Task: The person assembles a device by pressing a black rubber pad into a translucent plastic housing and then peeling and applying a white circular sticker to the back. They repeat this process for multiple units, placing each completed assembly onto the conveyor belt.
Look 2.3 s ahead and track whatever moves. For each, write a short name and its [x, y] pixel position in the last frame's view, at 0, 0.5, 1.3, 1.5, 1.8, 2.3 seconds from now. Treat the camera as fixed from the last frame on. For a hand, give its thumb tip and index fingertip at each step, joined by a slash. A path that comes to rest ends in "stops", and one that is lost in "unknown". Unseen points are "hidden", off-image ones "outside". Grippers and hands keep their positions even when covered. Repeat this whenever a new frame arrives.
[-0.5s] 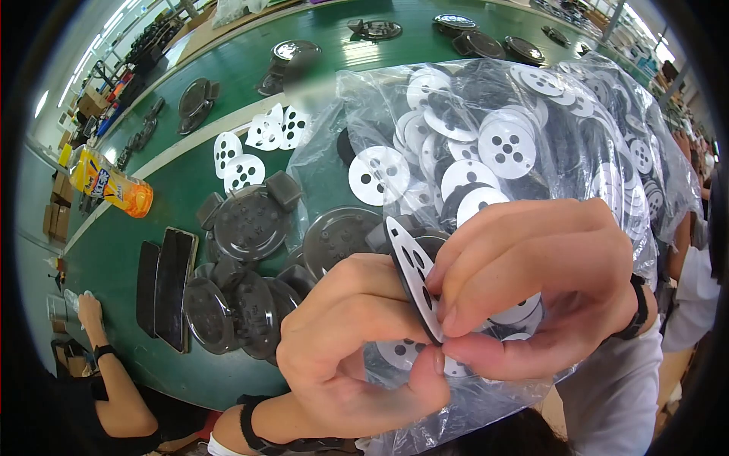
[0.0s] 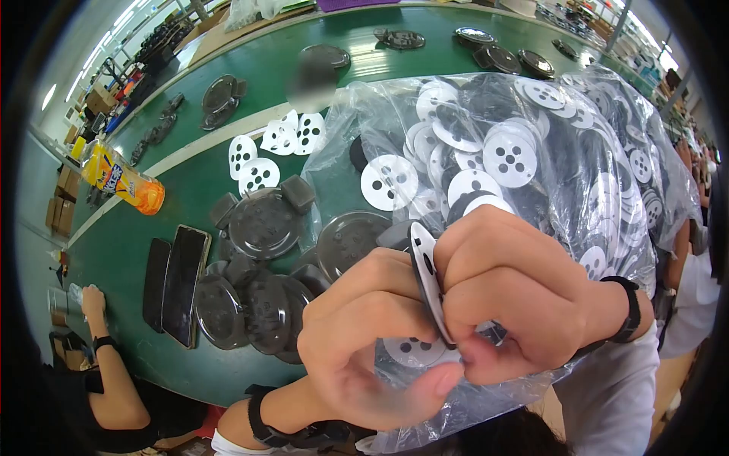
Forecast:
black round rubber pad with holes: [425, 285] [439, 307] [94, 170] [102, 165] [252, 149] [438, 360]
white circular sticker backing with holes: [429, 277] [433, 251] [286, 136] [262, 159] stops
left hand: [445, 346]/[442, 328] [435, 315]/[418, 316] [89, 216]/[99, 202] [96, 211]/[106, 202] [160, 189]/[187, 197] [366, 304]/[416, 292]
right hand: [462, 314]/[460, 315] [488, 299]/[491, 289] [285, 125]/[295, 131] [268, 133]/[270, 132] [269, 152]/[240, 114] [494, 298]/[483, 255]

